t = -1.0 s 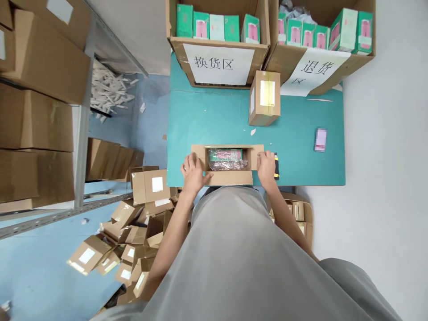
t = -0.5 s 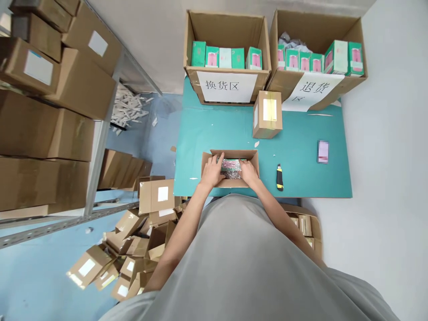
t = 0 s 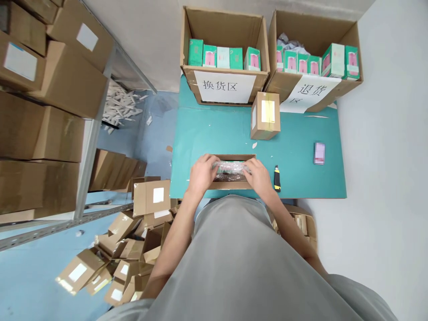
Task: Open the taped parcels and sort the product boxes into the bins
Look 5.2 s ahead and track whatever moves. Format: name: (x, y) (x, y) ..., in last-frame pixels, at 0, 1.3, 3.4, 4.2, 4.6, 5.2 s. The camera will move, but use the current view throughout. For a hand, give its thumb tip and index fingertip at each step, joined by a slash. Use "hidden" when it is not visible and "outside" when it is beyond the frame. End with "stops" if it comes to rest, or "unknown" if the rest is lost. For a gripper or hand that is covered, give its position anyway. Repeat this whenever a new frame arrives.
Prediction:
clear bubble wrap piece: (231, 168) (223, 132) stops
green and pink product box: hidden (227, 165) (229, 152) (214, 172) (218, 169) (241, 167)
left hand: (215, 166)/(220, 162) (222, 168)/(228, 167) (225, 175)/(219, 166) (207, 195)/(203, 182) (208, 190)/(204, 176) (231, 190)/(223, 179)
right hand: (244, 168)/(239, 166) (232, 166)/(231, 162) (229, 159)/(248, 133) (221, 154)/(228, 146) (218, 154)/(234, 144) (252, 147)/(255, 142)

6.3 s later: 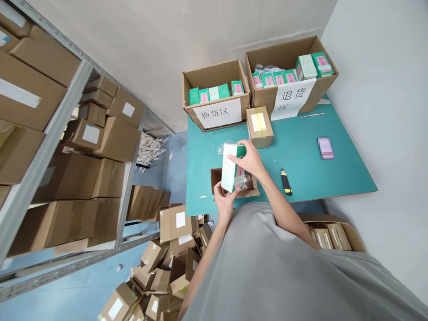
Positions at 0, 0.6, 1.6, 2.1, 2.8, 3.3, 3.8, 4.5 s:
green and pink product box: (233, 167) (242, 166) (241, 164) (242, 165) (242, 166) (238, 164) (244, 164) (238, 169)
left hand: (240, 188)/(224, 182) (238, 186)/(230, 184) (242, 184)/(229, 177) (242, 185)/(238, 180) (241, 185)/(236, 180) (243, 184)/(228, 176) (236, 181)/(227, 178) (232, 180)/(237, 180)
right hand: (228, 154)/(235, 147) (240, 148)/(241, 145) (240, 150)/(242, 143) (245, 151)/(244, 143) (246, 154)/(244, 144) (241, 151)/(243, 144) (246, 144)/(246, 146) (239, 148)/(238, 148)

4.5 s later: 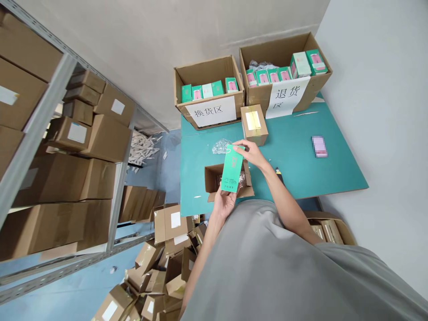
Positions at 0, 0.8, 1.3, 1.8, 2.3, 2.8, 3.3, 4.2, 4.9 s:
green and pink product box: (232, 169) (224, 180) (234, 152) (226, 152) (232, 151) (255, 145) (232, 88) (227, 76) (230, 78)
right hand: (232, 148)/(232, 148) (225, 203)/(217, 205) (242, 135)/(242, 132) (242, 146)/(235, 158) (250, 149)/(240, 161) (256, 139)/(257, 134) (237, 97)/(233, 98) (230, 92)/(230, 85) (233, 153)/(228, 148)

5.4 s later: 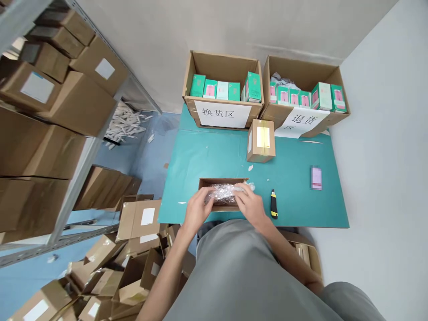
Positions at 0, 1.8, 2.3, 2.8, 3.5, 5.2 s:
open cardboard parcel: (223, 195) (128, 283) outside outside hidden hidden
clear bubble wrap piece: (225, 192) (123, 291) outside outside hidden hidden
left hand: (211, 197)/(217, 190) outside/(109, 299) outside outside (154, 252)/(159, 248) outside
right hand: (237, 193)/(231, 193) (136, 270)/(142, 261) outside outside (210, 238)/(203, 237) unknown

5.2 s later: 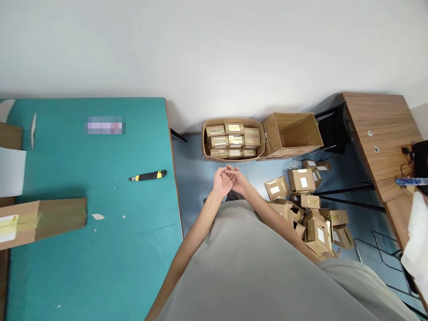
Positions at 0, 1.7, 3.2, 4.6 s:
taped parcel with yellow tape over label: (234, 128) (234, 128) (233, 122) (153, 206)
left hand: (227, 167)/(228, 168) (246, 137)/(249, 136) (228, 127)/(224, 124) (151, 201)/(140, 202)

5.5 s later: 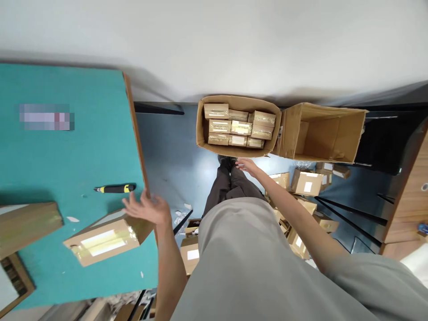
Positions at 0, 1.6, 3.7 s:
taped brown parcel: (219, 127) (216, 143) (102, 223)
left hand: (157, 194)/(151, 188) (211, 152)/(205, 148) (180, 177)/(179, 169)
right hand: (238, 160)/(237, 161) (228, 148)/(227, 135) (185, 183)/(178, 178)

